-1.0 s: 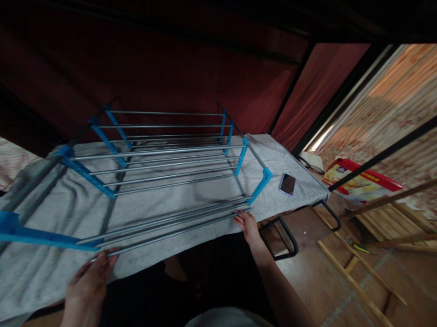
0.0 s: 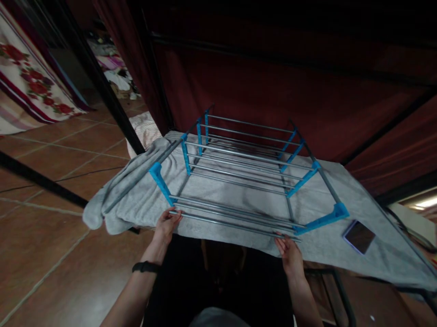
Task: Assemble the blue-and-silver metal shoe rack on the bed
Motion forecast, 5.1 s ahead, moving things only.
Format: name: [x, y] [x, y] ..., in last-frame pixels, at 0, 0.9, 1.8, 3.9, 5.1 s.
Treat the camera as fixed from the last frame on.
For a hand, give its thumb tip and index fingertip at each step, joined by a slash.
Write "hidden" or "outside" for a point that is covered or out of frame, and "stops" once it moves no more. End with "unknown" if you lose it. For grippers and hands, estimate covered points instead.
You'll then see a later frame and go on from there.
right hand: [284, 237]/[285, 238] [284, 237]/[285, 241] [285, 240]/[300, 240] [243, 244]/[241, 245] [289, 233]/[288, 236]

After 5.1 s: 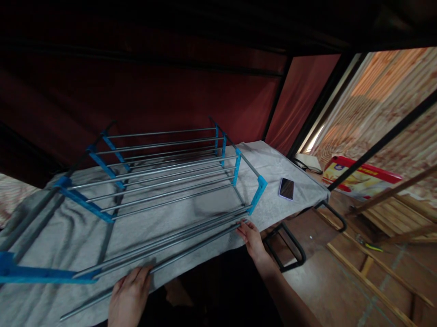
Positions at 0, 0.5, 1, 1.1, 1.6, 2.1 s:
loose silver metal rod: [183, 254] [195, 249] [191, 250] [191, 249] [187, 250] [188, 251]
left hand: [149, 276]/[153, 267] [121, 289]/[123, 282] [108, 296]/[104, 292] [107, 295]/[103, 291] [97, 291]/[90, 293] [95, 295]/[89, 301]
right hand: [242, 222]/[244, 223] [250, 220]/[256, 220] [250, 219]/[256, 219] [250, 219]/[256, 219] [251, 221]/[256, 220] [250, 224]/[256, 221]

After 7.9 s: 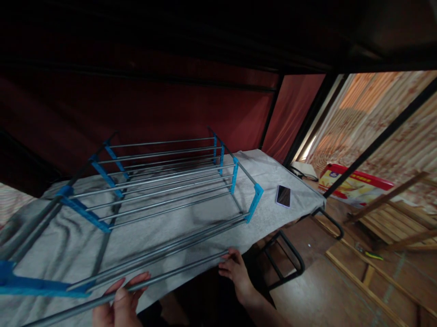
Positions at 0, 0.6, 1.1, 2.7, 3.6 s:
loose silver metal rod: [160, 278] [218, 262] [191, 267] [186, 261] [184, 264]
right hand: [226, 258]/[231, 254] [210, 276]/[211, 274] [241, 235]/[241, 236] [247, 227]/[254, 227] [248, 234]/[254, 231]

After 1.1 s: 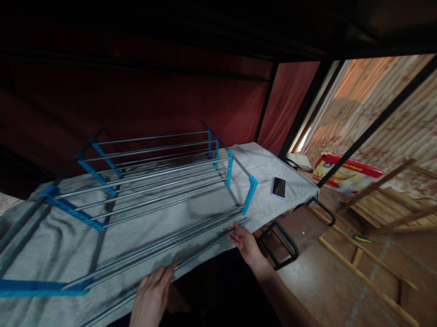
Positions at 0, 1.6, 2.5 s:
left hand: [167, 278]/[178, 263] [93, 305]/[91, 303] [85, 305]/[75, 316]
right hand: [237, 227]/[236, 228] [243, 219]/[250, 219] [244, 225]/[250, 222]

